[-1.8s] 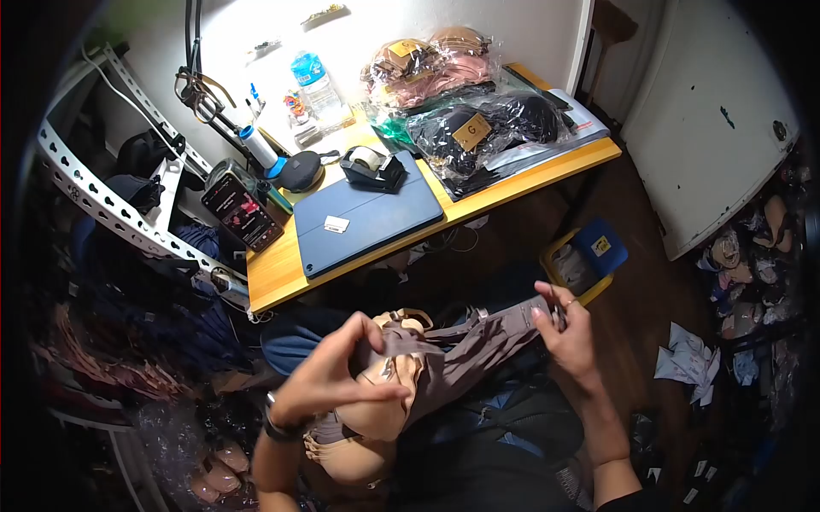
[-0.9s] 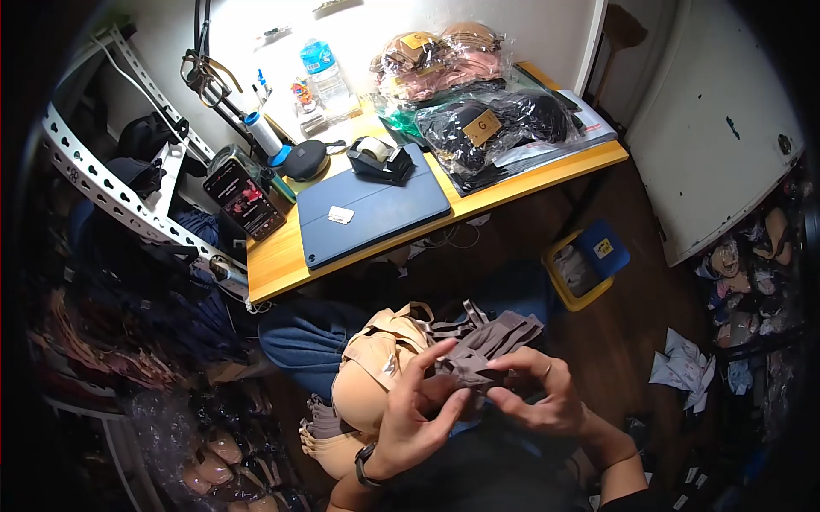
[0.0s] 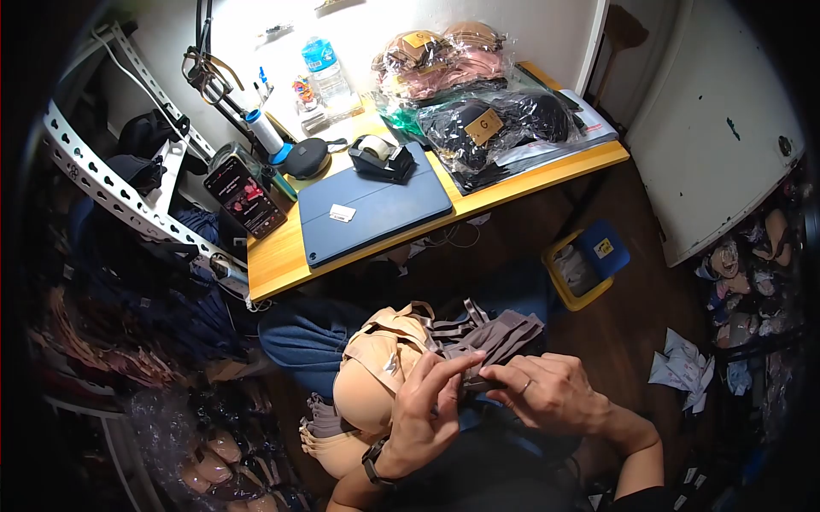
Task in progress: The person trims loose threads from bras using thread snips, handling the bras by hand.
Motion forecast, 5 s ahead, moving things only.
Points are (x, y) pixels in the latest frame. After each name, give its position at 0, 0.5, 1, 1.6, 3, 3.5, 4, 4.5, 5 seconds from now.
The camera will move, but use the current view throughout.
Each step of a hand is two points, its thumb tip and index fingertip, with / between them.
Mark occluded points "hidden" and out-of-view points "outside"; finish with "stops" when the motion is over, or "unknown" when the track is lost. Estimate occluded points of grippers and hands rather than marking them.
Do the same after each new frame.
thread snips: (479, 381) (484, 376) (487, 374) (481, 373) (558, 296) (565, 274) (547, 329) (478, 369) (473, 407)
stack of beige and mauve bras: (374, 394) (375, 394) (379, 393) (375, 390) (386, 389) (405, 389) (368, 387) stops
left hand: (455, 380)/(474, 353) (466, 391)/(441, 329) (469, 388)/(425, 322) (465, 387)/(427, 320) (390, 308)/(409, 289) (398, 311)/(411, 297) (446, 401)/(440, 361) (449, 386)/(410, 324) (456, 390)/(434, 348)
right hand: (490, 395)/(489, 371) (494, 388)/(494, 362) (498, 388)/(497, 361) (494, 386)/(491, 356) (538, 290)/(538, 271) (541, 274)/(538, 259) (519, 328)/(536, 294) (484, 382)/(488, 355) (467, 395)/(474, 364)

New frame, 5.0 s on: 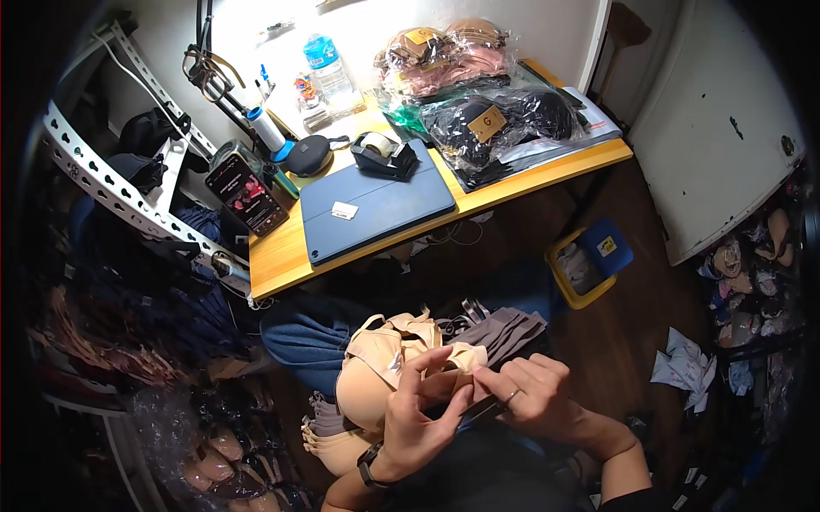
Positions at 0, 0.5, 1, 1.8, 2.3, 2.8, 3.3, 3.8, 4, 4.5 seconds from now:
thread snips: (482, 410) (512, 377) (483, 383) (484, 374) (492, 406) (488, 413) (497, 372) (503, 402) (554, 345) (565, 344)
stack of beige and mauve bras: (374, 392) (371, 392) (373, 393) (374, 394) (374, 394) (375, 394) (375, 394) (375, 393) (396, 391) (379, 398)
left hand: (465, 393)/(444, 351) (460, 380)/(454, 350) (457, 381)/(457, 342) (467, 391)/(435, 329) (468, 392)/(427, 329) (470, 389)/(437, 330) (465, 386)/(426, 325) (464, 377)/(438, 325) (405, 328)/(400, 302) (378, 336)/(391, 322)
right hand: (476, 398)/(484, 367) (481, 387)/(481, 371) (492, 395)/(490, 369) (490, 385)/(495, 362) (494, 401)/(475, 374) (484, 389)/(484, 369) (494, 391)/(503, 359) (497, 379)/(500, 351) (513, 353)/(508, 330) (533, 341)/(527, 324)

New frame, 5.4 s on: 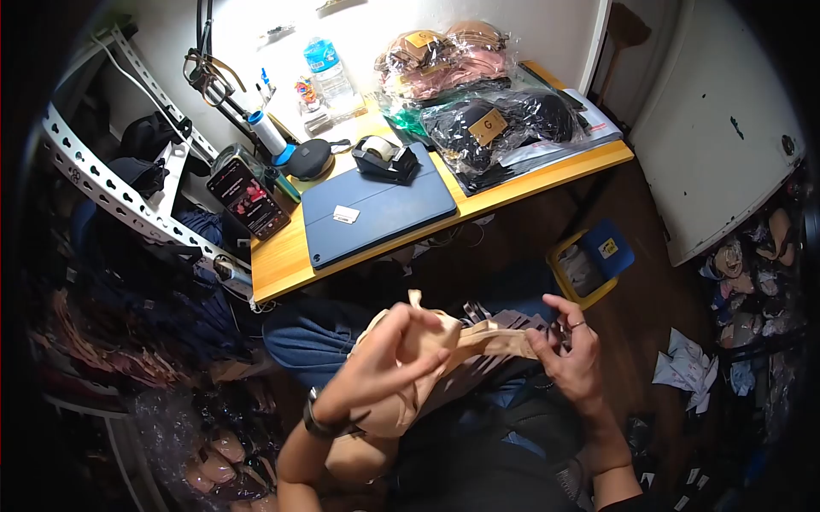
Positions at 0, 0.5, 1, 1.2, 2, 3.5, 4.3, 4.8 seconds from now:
thread snips: (557, 337) (491, 367) (509, 374) (497, 375) (493, 376) (571, 342) (533, 352) (478, 368)
stack of beige and mauve bras: (391, 399) (375, 398) (377, 398) (377, 399) (377, 400) (383, 401) (392, 401) (374, 397)
left hand: (440, 343)/(436, 329) (457, 378)/(425, 322) (462, 383)/(460, 342) (458, 378)/(440, 330) (463, 390)/(424, 320) (365, 346)/(370, 319) (406, 364)/(396, 345) (451, 381)/(412, 322)
right hand: (534, 332)/(539, 310) (493, 380)/(498, 350) (491, 393)/(494, 351) (497, 390)/(503, 351) (502, 389)/(503, 364) (534, 342)/(531, 315) (511, 350)/(528, 311) (485, 381)/(485, 354)

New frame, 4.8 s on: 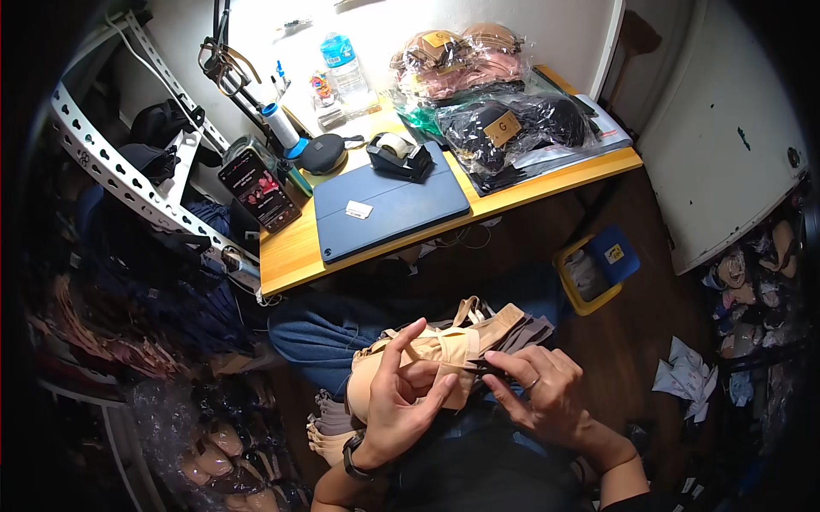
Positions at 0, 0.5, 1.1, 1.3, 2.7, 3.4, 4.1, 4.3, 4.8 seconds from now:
thread snips: (484, 367) (507, 369) (481, 383) (493, 381) (535, 376) (542, 351) (393, 196) (384, 194) (409, 189)
stack of beige and mauve bras: (379, 394) (383, 395) (385, 396) (383, 395) (379, 396) (401, 386) (386, 391) (375, 393) (363, 406)
left hand: (457, 380)/(419, 320) (462, 381)/(459, 342) (461, 381)/(457, 338) (462, 381)/(450, 327) (464, 384)/(439, 327) (412, 373)/(409, 351) (363, 400)/(396, 380) (354, 399)/(386, 379) (341, 404)/(360, 387)
right hand: (490, 381)/(492, 353) (499, 388)/(496, 352) (493, 396)/(492, 371) (496, 395)/(495, 373) (502, 384)/(503, 358) (500, 364)/(500, 342) (412, 207)/(402, 184) (399, 203)/(387, 182) (414, 194)/(408, 178)

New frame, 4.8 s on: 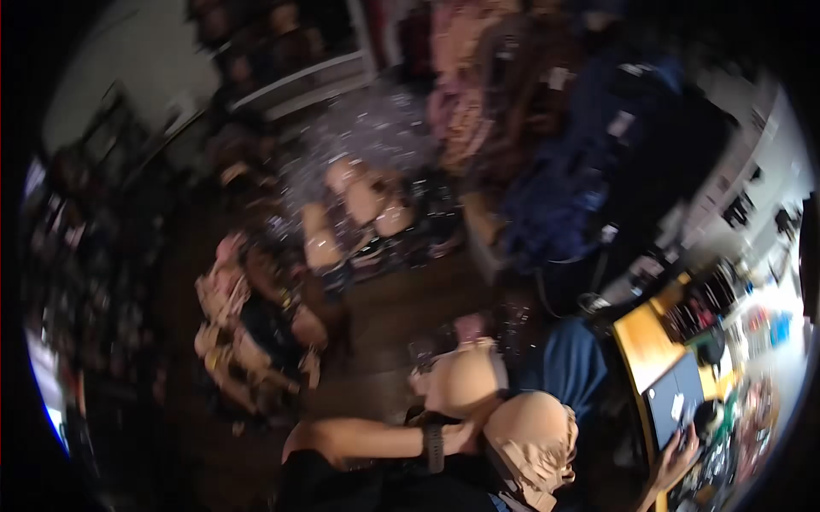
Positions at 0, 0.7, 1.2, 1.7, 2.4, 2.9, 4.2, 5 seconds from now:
stack of beige and mauve bras: (502, 422) (401, 366) (214, 331) hidden hidden hidden hidden hidden
black bra with yellow tag: (711, 476) (711, 476) (711, 476) (711, 476) outside (564, 461) (534, 428) (548, 433)
clear plastic bag: (711, 476) (711, 476) (711, 476) (711, 476) outside (559, 461) (529, 423) (541, 423)
left hand: (506, 404)/(519, 416) (354, 349)/(377, 351) (188, 315)/(191, 313) (418, 359)/(421, 342) (553, 460)/(569, 451) (597, 386)/(622, 375) (519, 437)/(555, 424) (566, 382)/(566, 374)
right hand: (678, 437)/(690, 428) (682, 425)/(703, 417) (702, 437)/(718, 430) unknown

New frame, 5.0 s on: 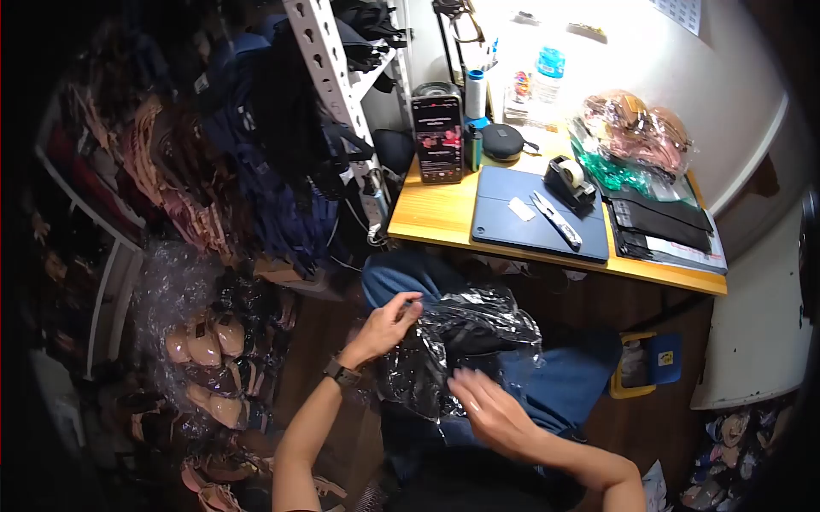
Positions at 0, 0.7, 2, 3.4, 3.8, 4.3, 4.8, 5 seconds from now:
black bra with yellow tag: (459, 348) (509, 387) (545, 363) (564, 362) stops
clear plastic bag: (455, 346) (220, 444) hidden hidden hidden hidden hidden hidden
brown bra in clear bag: (634, 122) (634, 122) (634, 122) (447, 331) (455, 335) (443, 356) (455, 332) (452, 336)
left hand: (416, 307)/(417, 301) (200, 433)/(187, 435) (396, 343)/(410, 329) (424, 365)/(428, 338) (451, 387)/(440, 338) (405, 349)/(399, 339) (457, 396)/(471, 380) (448, 353)/(460, 330)
right hand: (469, 410)/(454, 389) (533, 397)/(541, 386) (616, 382)/(618, 379) (532, 305)/(532, 303) (450, 381)/(440, 369) (477, 387)/(473, 373) (465, 375)/(455, 354) (466, 381)/(453, 363)

